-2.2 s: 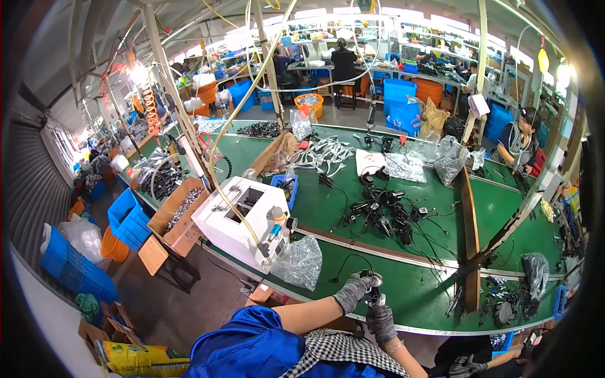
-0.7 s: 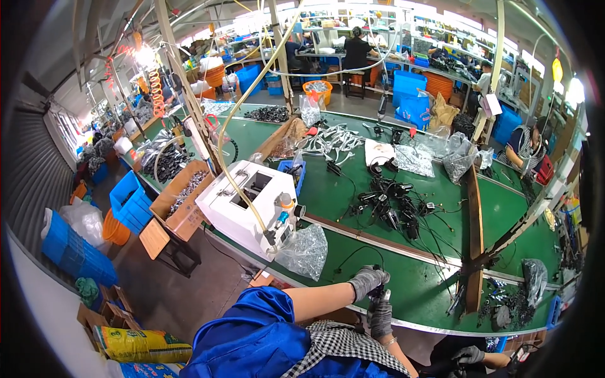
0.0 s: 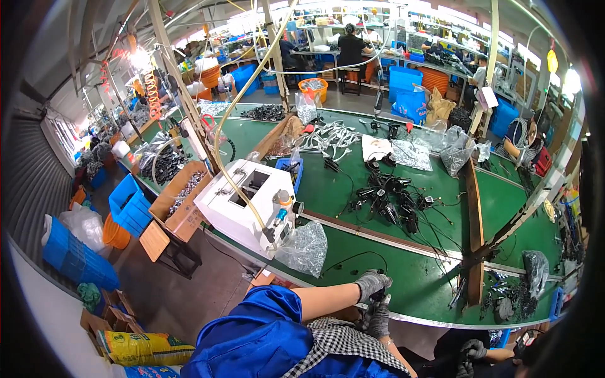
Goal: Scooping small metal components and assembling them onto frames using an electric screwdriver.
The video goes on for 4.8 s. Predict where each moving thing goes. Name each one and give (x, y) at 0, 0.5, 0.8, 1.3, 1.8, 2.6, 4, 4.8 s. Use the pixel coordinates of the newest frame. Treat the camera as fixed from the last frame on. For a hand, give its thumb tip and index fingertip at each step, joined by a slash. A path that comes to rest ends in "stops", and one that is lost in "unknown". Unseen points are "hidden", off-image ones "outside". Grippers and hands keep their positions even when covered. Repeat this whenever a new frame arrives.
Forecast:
black and silver brake lever with cable: (377, 295) (374, 296) (374, 297) (372, 297) (375, 298) (368, 298) (377, 325) (362, 290)
left hand: (389, 282)/(384, 285) (387, 284)/(382, 287) (388, 285)/(384, 288) (386, 286)/(382, 290) (389, 288)/(385, 291) (378, 288)/(378, 289) (376, 343)/(390, 336) (376, 302)/(379, 288)
right hand: (385, 296)/(371, 306) (384, 296)/(368, 306) (386, 297)/(368, 303) (380, 299)/(366, 312) (381, 300)/(366, 311) (376, 303)/(362, 309) (405, 315)/(407, 309) (363, 308)/(374, 296)

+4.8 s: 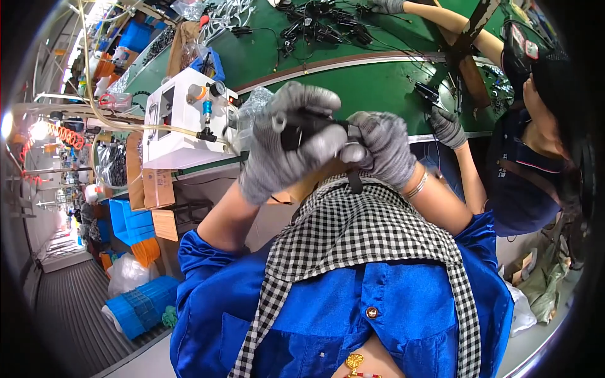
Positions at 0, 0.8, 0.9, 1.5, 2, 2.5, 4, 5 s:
black and silver brake lever with cable: (317, 129) (343, 138) (344, 140) (346, 143) (372, 183) (387, 240) (391, 264) (388, 245)
left hand: (339, 136)/(333, 113) (352, 113)/(353, 119) (353, 115)/(353, 121) (355, 116)/(355, 124) (377, 156)/(374, 162) (398, 218)/(393, 219) (412, 247)/(407, 247) (402, 222)/(399, 220)
right hand: (339, 152)/(346, 129) (359, 138)/(350, 163) (360, 138)/(353, 161) (363, 149)/(356, 173) (387, 187)/(378, 211) (400, 241)/(385, 262) (406, 267)/(385, 279) (402, 249)/(387, 268)

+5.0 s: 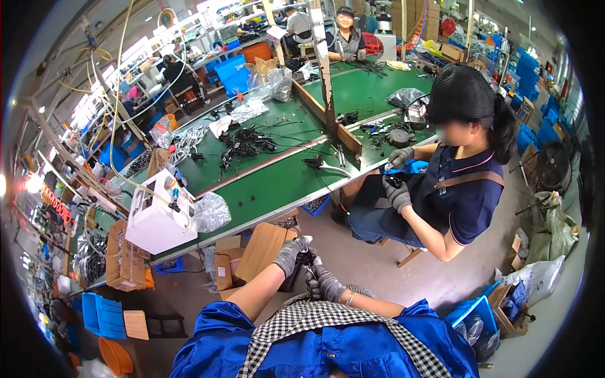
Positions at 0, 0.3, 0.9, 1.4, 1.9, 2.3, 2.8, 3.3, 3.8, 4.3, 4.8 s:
black and silver brake lever with cable: (305, 259) (298, 258) (299, 257) (301, 259) (304, 258) (303, 254) (302, 246) (303, 254) (305, 255) (302, 236) (281, 219)
left hand: (310, 238)/(309, 240) (306, 240)/(303, 237) (303, 247)/(301, 248) (308, 245)/(301, 244) (309, 244)/(302, 245) (311, 240)/(307, 243) (309, 236)/(307, 238) (309, 232)/(307, 233) (308, 235)/(307, 238) (309, 224)/(306, 225) (292, 215)/(287, 201)
right hand: (318, 257)/(312, 277) (311, 257)/(305, 278) (308, 258)/(302, 277) (310, 258)/(304, 277) (311, 258)/(304, 276) (305, 263)/(305, 267) (307, 274)/(307, 256) (313, 254)/(306, 272) (317, 253)/(309, 273) (308, 251)/(311, 249) (298, 234)/(311, 211)

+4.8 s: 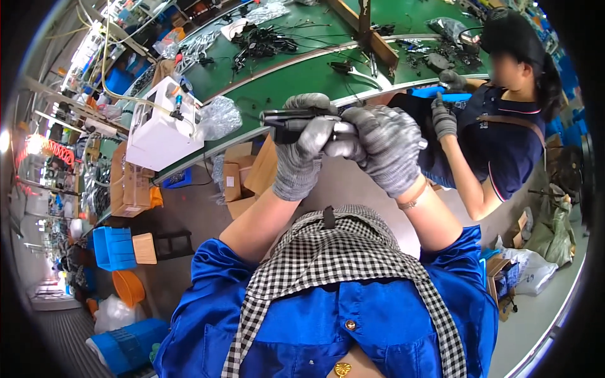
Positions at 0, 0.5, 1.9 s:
black and silver brake lever with cable: (307, 124) (326, 219) (322, 122)
left hand: (324, 120)/(317, 101) (357, 248)/(355, 202) (337, 145)/(327, 120)
right hand: (329, 147)/(348, 118) (363, 157)/(361, 147) (341, 144)/(329, 160)

